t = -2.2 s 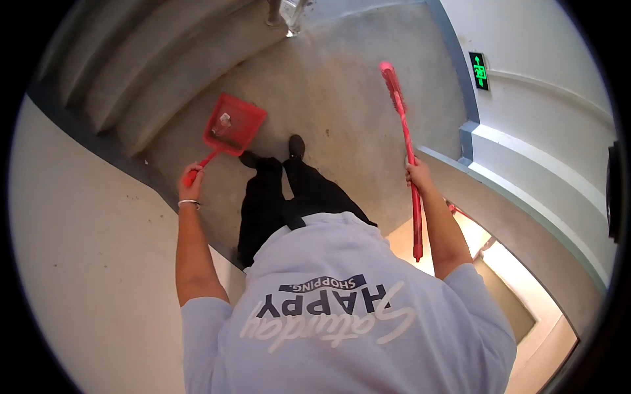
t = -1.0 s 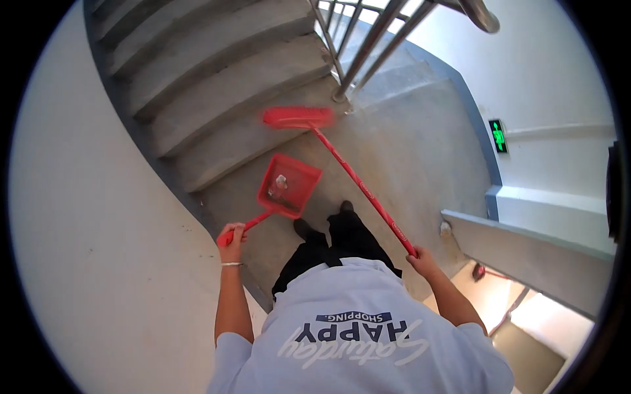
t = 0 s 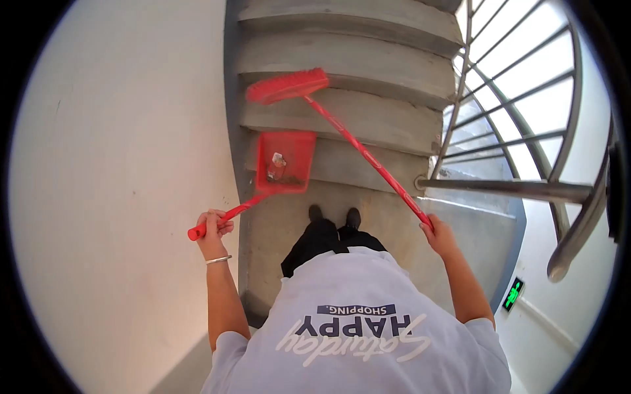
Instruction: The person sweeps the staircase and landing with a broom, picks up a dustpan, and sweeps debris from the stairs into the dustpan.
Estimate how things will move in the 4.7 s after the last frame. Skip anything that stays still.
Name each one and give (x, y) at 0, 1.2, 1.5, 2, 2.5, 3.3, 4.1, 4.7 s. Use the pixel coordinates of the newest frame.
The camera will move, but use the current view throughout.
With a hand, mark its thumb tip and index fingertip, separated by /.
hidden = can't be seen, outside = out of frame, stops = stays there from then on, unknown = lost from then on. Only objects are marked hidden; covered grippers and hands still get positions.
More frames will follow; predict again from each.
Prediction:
red broom: (353, 141) (278, 88) (267, 90) (268, 87) (269, 87) (337, 125) (401, 189) (433, 178)
red long-handled dustpan: (282, 166) (225, 160) (226, 160) (224, 154) (226, 152) (248, 150) (288, 166) (295, 169)
left hand: (211, 212)/(219, 217) (217, 195)/(219, 198) (220, 192)/(221, 195) (223, 178)/(222, 182) (227, 171)/(226, 176) (233, 175)/(233, 180) (246, 177)/(248, 183) (248, 178)/(249, 183)
right hand: (422, 225)/(428, 223) (341, 69)/(345, 62) (320, 67)/(314, 58) (325, 68)/(318, 61) (322, 68)/(318, 61) (400, 159)/(395, 141) (427, 254)/(434, 244) (429, 267)/(429, 277)

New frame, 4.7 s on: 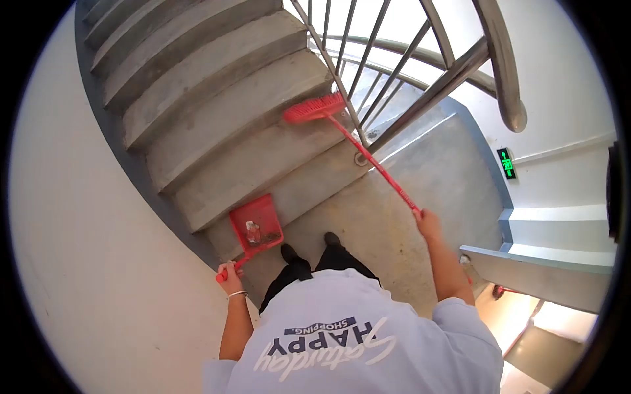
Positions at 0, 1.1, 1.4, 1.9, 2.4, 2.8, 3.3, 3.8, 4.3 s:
red broom: (359, 147) (368, 143) (360, 160) (333, 180) (328, 182) (357, 148) (308, 77) (311, 80) (268, 80)
red long-handled dustpan: (255, 228) (264, 220) (262, 222) (254, 230) (254, 232) (259, 227) (258, 228) (248, 233) (245, 235)
right hand: (414, 210)/(422, 217) (424, 195)/(432, 201) (405, 216)/(412, 223) (374, 246)/(379, 251) (373, 247)/(379, 251) (401, 211)/(409, 217) (390, 169)/(392, 163) (344, 138)/(347, 131) (329, 163)/(330, 141)

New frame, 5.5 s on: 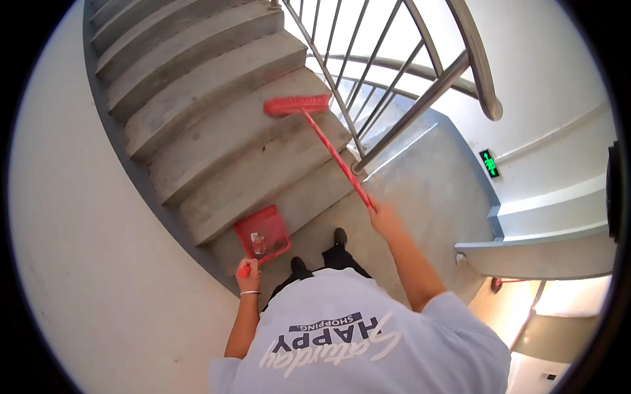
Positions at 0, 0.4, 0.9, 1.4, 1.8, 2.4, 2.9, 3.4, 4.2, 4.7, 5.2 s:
red broom: (330, 148) (329, 120) (345, 124) (351, 149) (357, 183) (365, 176) (370, 197) (369, 198) outside (330, 82) (307, 66)
red long-handled dustpan: (261, 237) (268, 236) (275, 236) (278, 235) (279, 237) (280, 240) (281, 240) (271, 238) (267, 227) stops
right hand: (370, 205)/(370, 191) (366, 189)/(366, 175) (373, 202)/(376, 187) (383, 234)/(384, 219) (388, 255)/(389, 240) (384, 254)/(387, 240) (389, 267)/(391, 255) (389, 273)/(392, 260) (321, 38)/(318, 28) (374, 140)/(370, 128) (339, 110)/(338, 97)

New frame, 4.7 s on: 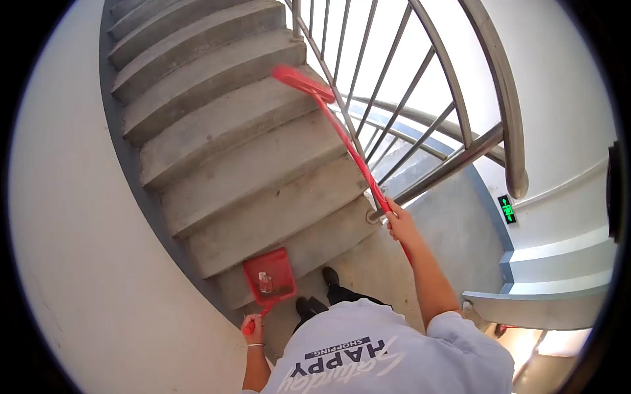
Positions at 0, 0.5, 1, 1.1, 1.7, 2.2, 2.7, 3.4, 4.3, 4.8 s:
red broom: (349, 145) (324, 125) (331, 114) (329, 101) (299, 104) (325, 94) (328, 101) (336, 126) (356, 166) (358, 149)
right hand: (389, 216)/(387, 200) (356, 180)/(355, 164) (365, 164)/(364, 151) (366, 147)/(365, 135) (357, 141)/(348, 126) (371, 129)/(362, 117) (373, 145)/(367, 131) (387, 207)/(386, 187) (401, 196)/(392, 181) (417, 204)/(412, 186)

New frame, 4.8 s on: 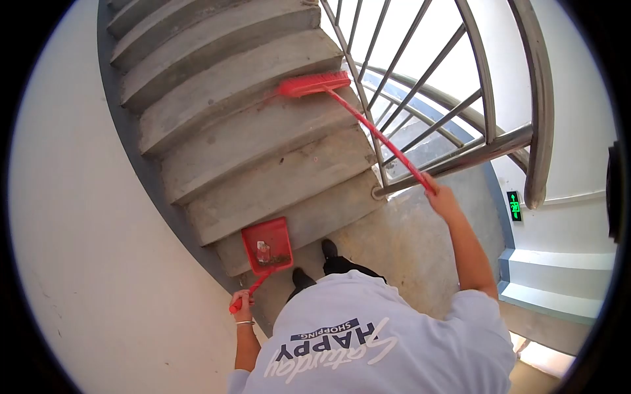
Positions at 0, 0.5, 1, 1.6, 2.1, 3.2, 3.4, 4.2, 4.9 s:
red broom: (369, 124) (386, 143) (354, 137) (261, 188) (202, 159) (172, 141) (158, 148) (183, 152) (166, 140)
red long-handled dustpan: (267, 248) (279, 247) (270, 249) (254, 264) (241, 268) (228, 265) (223, 268) (226, 268) (229, 265)
right hand: (426, 192)/(423, 172) (420, 176)/(413, 159) (409, 216)/(405, 195) (348, 242)/(341, 223) (245, 122)/(248, 108) (195, 94)/(189, 93) (178, 95)/(173, 94) (211, 113)/(205, 110) (187, 94)/(183, 94)

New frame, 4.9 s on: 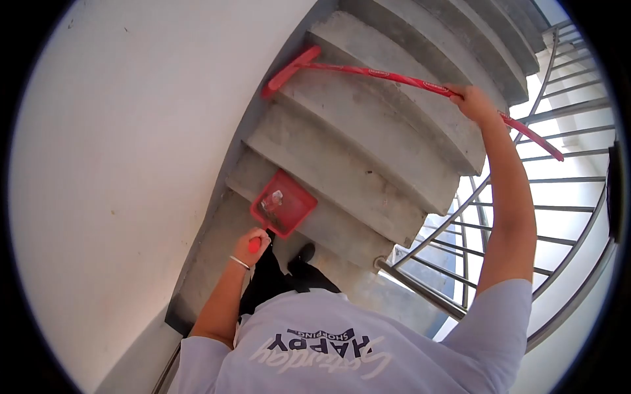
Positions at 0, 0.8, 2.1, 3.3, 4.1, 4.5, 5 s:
red broom: (389, 77) (399, 145) (440, 235) (400, 268) (390, 279) (378, 264) (419, 270)
red long-handled dustpan: (282, 205) (292, 211) (307, 227) (291, 234) (281, 236) (286, 234) (292, 236)
left hand: (267, 239)/(266, 239) (268, 239)/(265, 239) (273, 241)/(270, 243) (273, 246)/(268, 248) stops
right hand: (454, 97)/(448, 87) (439, 187)/(435, 172) (446, 283)/(451, 271) (380, 308)/(398, 293) (364, 324)/(385, 311) (350, 302)/(368, 287) (396, 293)/(415, 282)

